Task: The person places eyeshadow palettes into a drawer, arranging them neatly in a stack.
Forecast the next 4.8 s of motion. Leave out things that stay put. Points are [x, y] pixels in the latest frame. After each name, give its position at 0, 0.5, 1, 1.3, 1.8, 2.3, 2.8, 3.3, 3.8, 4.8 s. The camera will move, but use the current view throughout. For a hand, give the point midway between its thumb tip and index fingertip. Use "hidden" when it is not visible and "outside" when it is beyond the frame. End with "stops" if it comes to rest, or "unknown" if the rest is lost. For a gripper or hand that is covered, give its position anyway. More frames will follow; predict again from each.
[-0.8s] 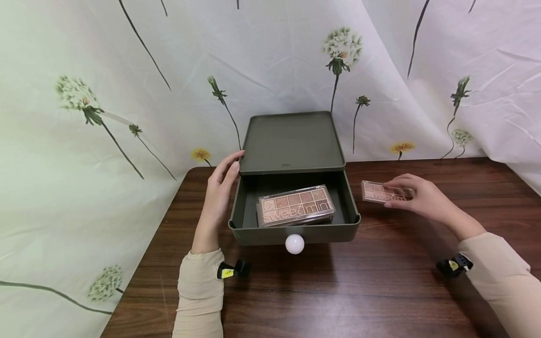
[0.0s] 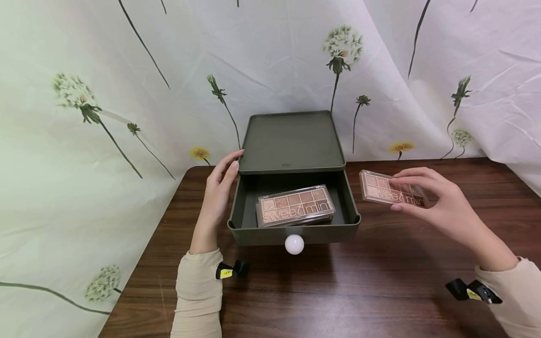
clear-cased eyeshadow palette: [392, 191] [381, 191] [347, 187] [324, 189] [298, 196] [295, 202] [295, 201] stops
right hand: [382, 196] [369, 197] [337, 193] [312, 195] [285, 203] [282, 207] [295, 202] [304, 240] [289, 252] [281, 242]

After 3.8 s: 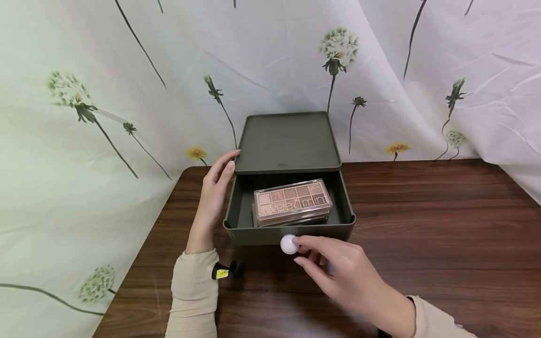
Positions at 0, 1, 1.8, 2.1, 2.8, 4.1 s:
clear-cased eyeshadow palette: [292, 200] [292, 197] [291, 182] [291, 179] [291, 176] hidden
dark green drawer with white knob: [289, 215] [289, 211] [287, 197] [286, 194] [287, 187] [288, 181]
right hand: [285, 252] [277, 242] [275, 221] [274, 215] [275, 204] [276, 191]

